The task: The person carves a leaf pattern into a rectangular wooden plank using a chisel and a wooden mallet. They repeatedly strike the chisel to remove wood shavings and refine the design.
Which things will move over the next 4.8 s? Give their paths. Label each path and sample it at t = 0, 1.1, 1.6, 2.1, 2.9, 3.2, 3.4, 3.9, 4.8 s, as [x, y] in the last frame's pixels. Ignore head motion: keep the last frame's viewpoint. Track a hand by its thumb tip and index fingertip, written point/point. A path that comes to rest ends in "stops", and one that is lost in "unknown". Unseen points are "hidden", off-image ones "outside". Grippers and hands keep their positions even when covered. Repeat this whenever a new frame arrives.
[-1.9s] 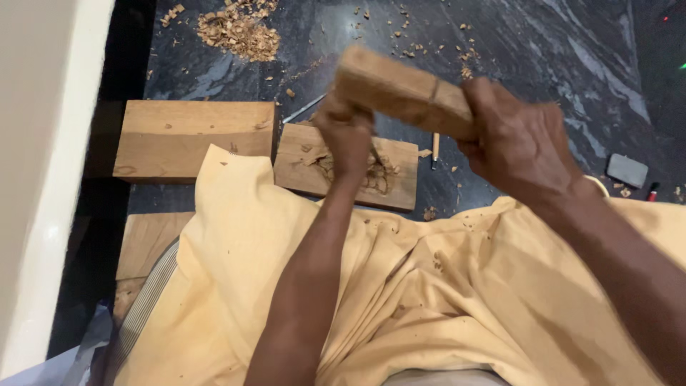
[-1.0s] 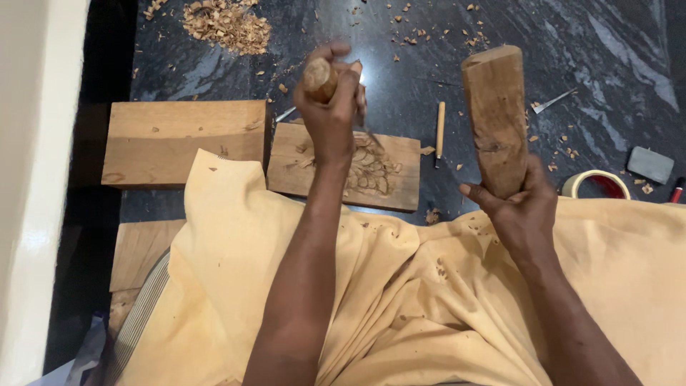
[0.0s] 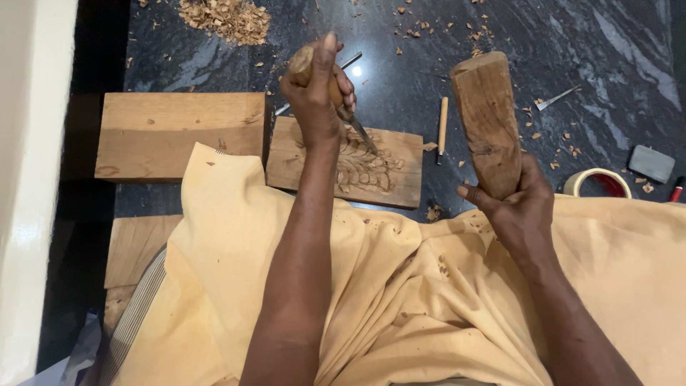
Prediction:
wooden-handled chisel: [337, 99] [364, 144] [335, 137] [338, 79] [347, 103] [374, 105] [377, 121] [344, 113] [367, 123]
wooden block mallet: [490, 133] [387, 119] [518, 89] [459, 150] [463, 142] [569, 77] [554, 50] [560, 140] [685, 91]
left hand: [328, 44]/[340, 54] [395, 132]/[381, 112] [347, 108]/[338, 100] [349, 32]/[334, 18] [359, 49]/[350, 58] [402, 69]/[393, 64] [407, 93]/[397, 86] [358, 64]/[350, 64] [397, 82]/[391, 85]
right hand: [463, 188]/[492, 164] [465, 115]/[466, 92] [485, 160]/[533, 130] [431, 186]/[441, 174] [431, 181]/[446, 171] [500, 125]/[524, 126] [491, 105]/[521, 86] [507, 197]/[551, 174] [586, 135]/[603, 125]

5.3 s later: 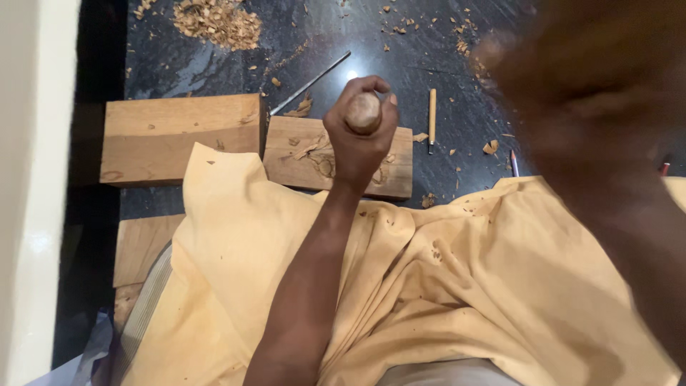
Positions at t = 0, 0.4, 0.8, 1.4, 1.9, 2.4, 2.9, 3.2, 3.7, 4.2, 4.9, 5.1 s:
wooden-handled chisel: [363, 123] [305, 106] [434, 111] [431, 112] [420, 109] [436, 110] [439, 115] [431, 116] [439, 106] [422, 95] stops
wooden block mallet: [606, 38] [531, 102] [563, 106] [570, 98] [532, 79] [603, 104] [544, 101] [547, 106] [574, 85] [587, 107] [523, 53] [553, 72]
left hand: [392, 100]/[383, 89] [280, 52]/[289, 69] [491, 88]/[470, 77] [484, 98]/[456, 86] [465, 86]/[446, 74] [474, 98]/[464, 80] [473, 100]/[471, 82] [463, 105]/[454, 67] [482, 86]/[475, 72] [461, 81]/[441, 59] [455, 83]/[447, 54] [459, 74]/[443, 53]
right hand: [503, 98]/[502, 65] [477, 168]/[504, 150] [511, 146]/[524, 147] [523, 150]/[541, 148] [563, 132]/[574, 133] [569, 126]/[578, 126] [531, 149]/[554, 143] [520, 156]/[552, 135] [518, 146]/[541, 138] [547, 122]/[551, 135] [507, 111]/[530, 108] [505, 102]/[526, 102]

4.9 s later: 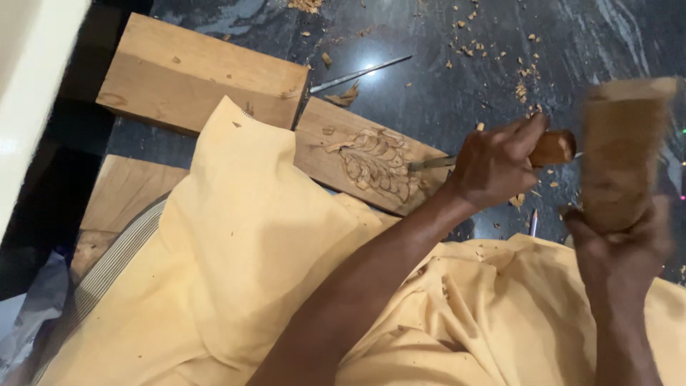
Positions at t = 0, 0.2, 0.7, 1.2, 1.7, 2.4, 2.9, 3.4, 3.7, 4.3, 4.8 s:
wooden-handled chisel: [495, 154] [494, 154] [495, 141] [495, 132] [484, 125] [488, 119] [487, 111] [491, 118] [382, 38] [387, 82] [406, 72]
wooden block mallet: [624, 159] [653, 194] [650, 174] [647, 160] [624, 80] [634, 72] [640, 66] [653, 144] [488, 181] [475, 150] [607, 153]
wooden plank with carved leaf pattern: [370, 157] [370, 157] [370, 157] [370, 157] [370, 157] [370, 157] [370, 157] [370, 157] [370, 157] [375, 170] [403, 165]
left hand: [529, 154]/[542, 125] [542, 149]/[542, 123] [546, 133]/[538, 113] [539, 125]/[538, 94] [520, 101]/[518, 77] [525, 102]/[521, 78] [522, 87]/[517, 65] [557, 105]/[555, 78] outside [427, 24]/[407, 22] outside/[422, 14]
right hand: [579, 207]/[607, 214] [584, 199]/[609, 209] [654, 211]/[653, 224] [614, 179]/[620, 184] [576, 141]/[587, 150] [616, 150]/[627, 168] [587, 129]/[609, 128] [575, 200]/[616, 187] [451, 229]/[460, 231] [445, 195]/[476, 175] [543, 192]/[564, 188]

